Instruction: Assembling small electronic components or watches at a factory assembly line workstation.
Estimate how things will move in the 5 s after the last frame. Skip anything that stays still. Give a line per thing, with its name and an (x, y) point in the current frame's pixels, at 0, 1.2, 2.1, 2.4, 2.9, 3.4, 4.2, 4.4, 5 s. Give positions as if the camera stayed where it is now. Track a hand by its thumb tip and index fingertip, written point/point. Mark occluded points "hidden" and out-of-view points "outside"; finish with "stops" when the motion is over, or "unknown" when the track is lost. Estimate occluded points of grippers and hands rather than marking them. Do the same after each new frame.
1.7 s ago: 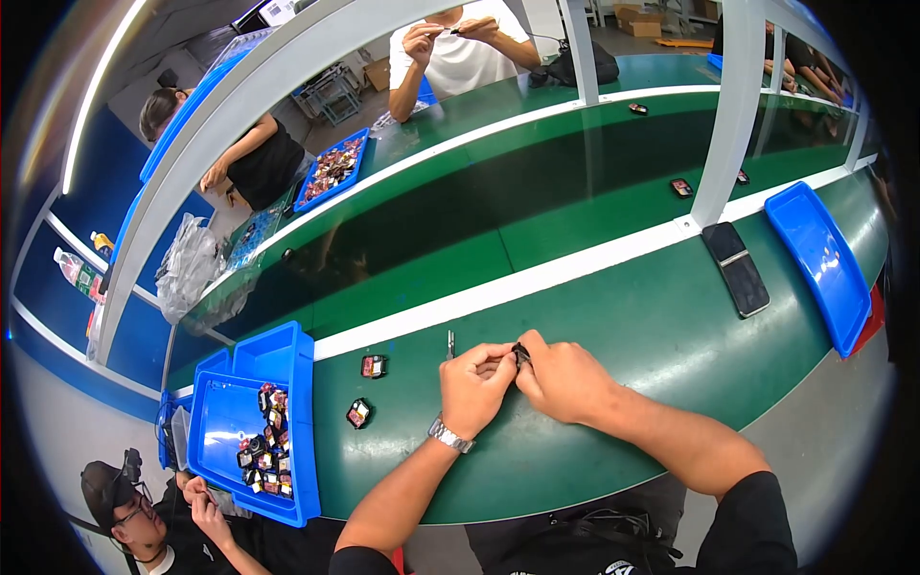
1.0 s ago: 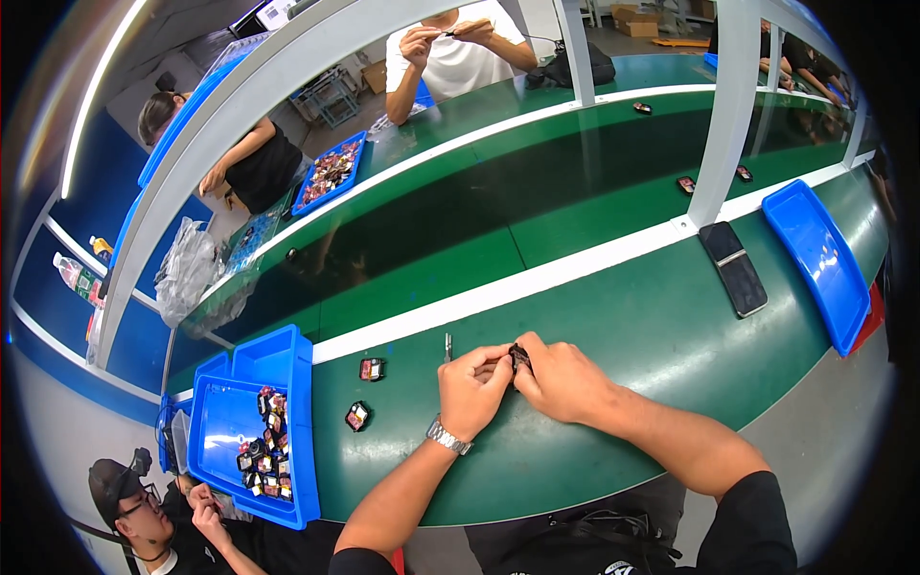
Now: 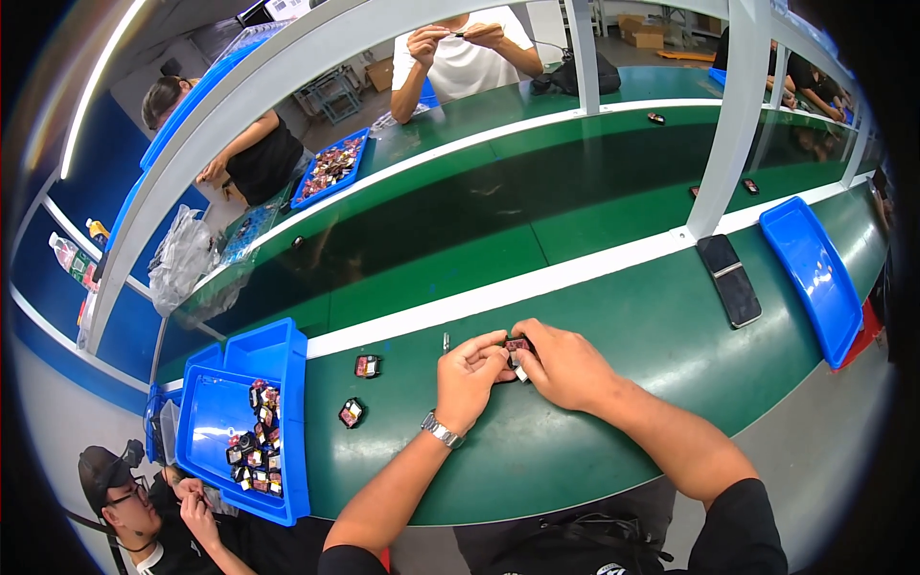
small black watch case with red circuit board: (519, 356) (506, 353) (506, 363) (504, 366) (503, 362) (496, 365) (498, 360) (492, 359) (488, 359)
left hand: (502, 351)/(505, 340) (498, 353)/(500, 340) (493, 356)/(494, 344) (486, 358)/(489, 348) (488, 358)/(492, 343) (484, 357)/(488, 347) stops
right hand: (520, 356)/(522, 342) (521, 358)/(520, 350) (508, 355)/(509, 344) (501, 362)/(499, 353) (501, 362)/(499, 351) (496, 370)/(490, 355) (505, 354)/(494, 340) (503, 358)/(496, 344) (498, 355)/(494, 344)

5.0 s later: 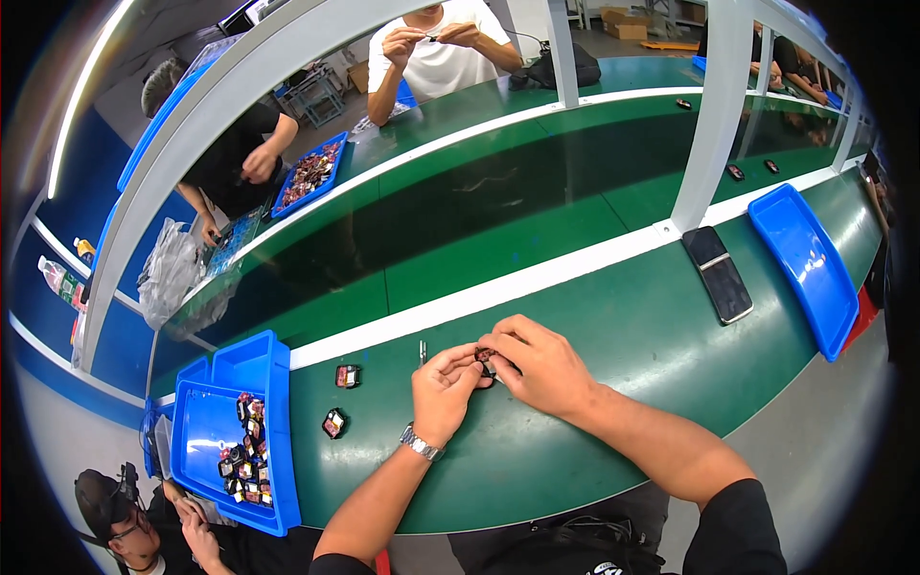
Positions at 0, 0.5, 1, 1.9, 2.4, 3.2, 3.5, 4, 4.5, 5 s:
small black watch case with red circuit board: (486, 364) (479, 364) (481, 359) (502, 357) (498, 362) (501, 356) (496, 375) (482, 370) (489, 375) (546, 220)
left hand: (478, 363)/(479, 346) (480, 360)/(479, 346) (481, 360)/(480, 345) (475, 364)/(476, 349) (472, 362)/(473, 351) (466, 360)/(471, 349) (442, 363)/(448, 352) (469, 366)/(468, 346) stops
right hand: (496, 359)/(491, 348) (501, 367)/(502, 358) (502, 365)/(502, 358) (492, 358)/(492, 349) (488, 362)/(487, 350) (485, 372)/(473, 349) (466, 385)/(452, 363) (493, 360)/(486, 340) (491, 366)/(481, 347) (550, 211)/(554, 209)

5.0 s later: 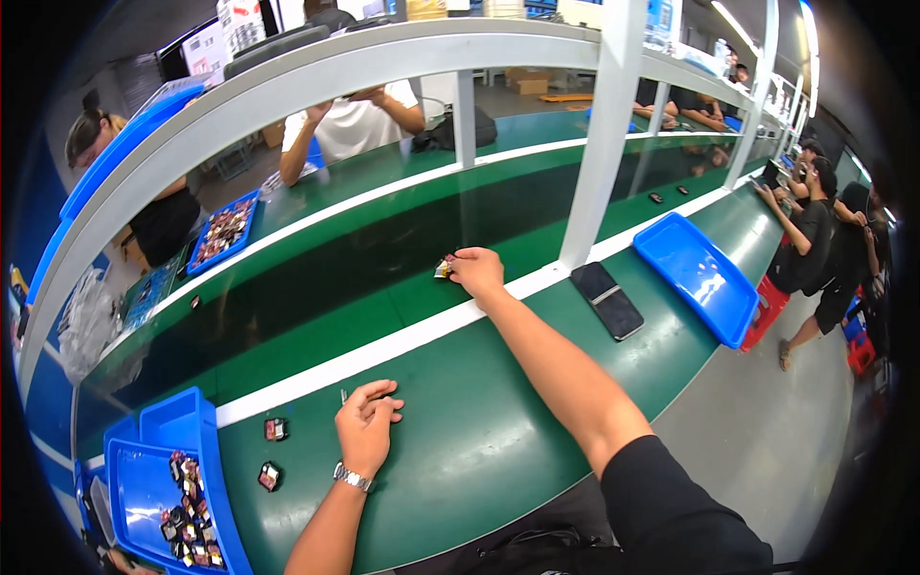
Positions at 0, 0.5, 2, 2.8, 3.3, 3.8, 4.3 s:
small black watch case with red circuit board: (276, 428) (276, 428) (391, 414) (313, 387) (380, 413) (388, 424) (388, 425)
metal tweezers: (344, 397) (344, 397) (344, 397) (344, 397) (413, 390) (415, 389) (408, 398)
left hand: (387, 399)/(388, 384) (399, 402)/(401, 389) (389, 439)/(373, 388) (320, 409)/(302, 372) (380, 434)/(371, 388) (386, 446)/(381, 402) (388, 445)/(379, 402)
right hand: (448, 260)/(452, 258) (466, 300)/(467, 277) (395, 415)/(381, 389) (395, 413)/(365, 405) (419, 402)/(413, 394) (408, 403)/(404, 391) (403, 407)/(394, 400)

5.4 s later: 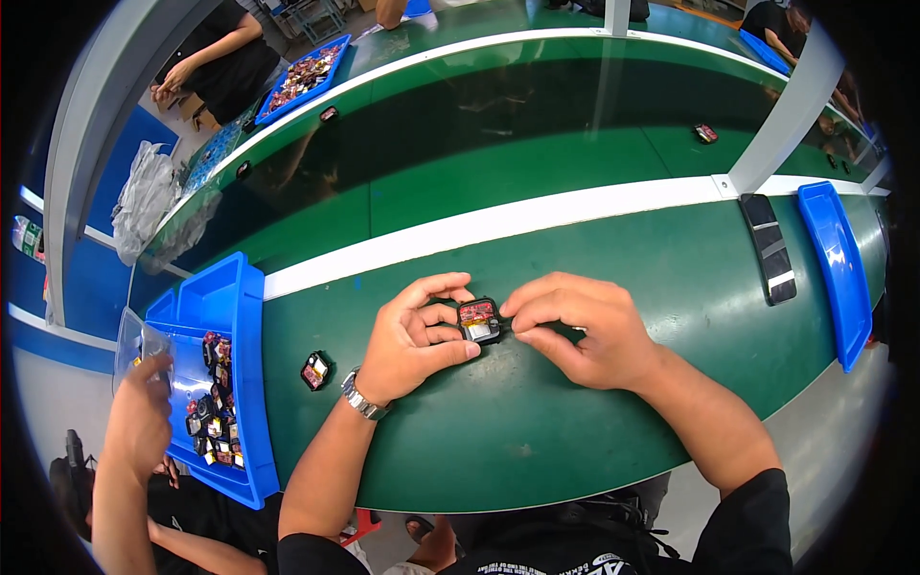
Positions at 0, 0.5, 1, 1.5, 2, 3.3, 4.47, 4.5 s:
metal tweezers: (517, 321) (506, 327) (507, 322) (512, 322) (532, 321) (540, 330) (525, 336) (528, 335)
left hand: (475, 352)/(466, 276) (465, 348)/(465, 285) (462, 346)/(466, 294) (458, 340)/(450, 301) (467, 343)/(453, 316) (461, 334)/(467, 318) stops
right hand: (524, 333)/(524, 328) (515, 344)/(508, 337) (516, 339)/(511, 335) (512, 334)/(509, 329) (515, 329)/(512, 323) (517, 336)/(508, 328) (511, 343)/(499, 337) (510, 342)/(498, 337)

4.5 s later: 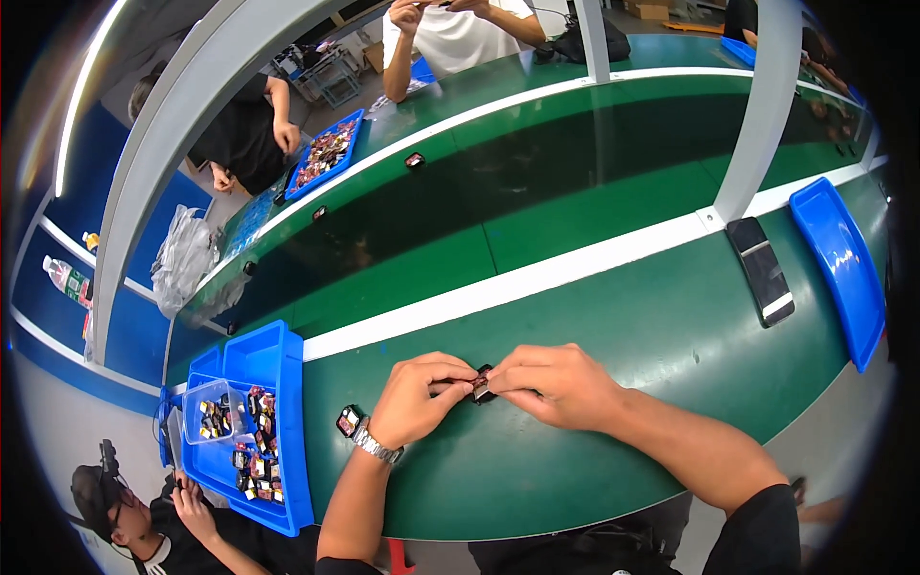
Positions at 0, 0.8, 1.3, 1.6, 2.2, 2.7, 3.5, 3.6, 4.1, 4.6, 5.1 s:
metal tweezers: (509, 388) (517, 379) (514, 378) (520, 377) (522, 374) (523, 377) (520, 383) (523, 380) (530, 365) (538, 346) (537, 349)
left hand: (465, 385)/(473, 375) (461, 382)/(468, 371) (455, 386)/(466, 370) (467, 396)/(471, 380) (468, 396)/(471, 385) (467, 395)/(468, 381) (467, 397)/(470, 384) (473, 401)/(472, 385) (481, 398)/(468, 385) (481, 394)/(493, 371) (475, 396)/(484, 377)
right hand: (504, 394)/(493, 390) (501, 387)/(492, 379) (503, 385)/(492, 380) (504, 385)/(494, 379) (506, 379)/(497, 374) (505, 383)/(496, 376) (506, 390)/(496, 386) (506, 389)/(497, 384) (515, 371)/(511, 366) (524, 357)/(523, 355) (525, 358)/(524, 356)

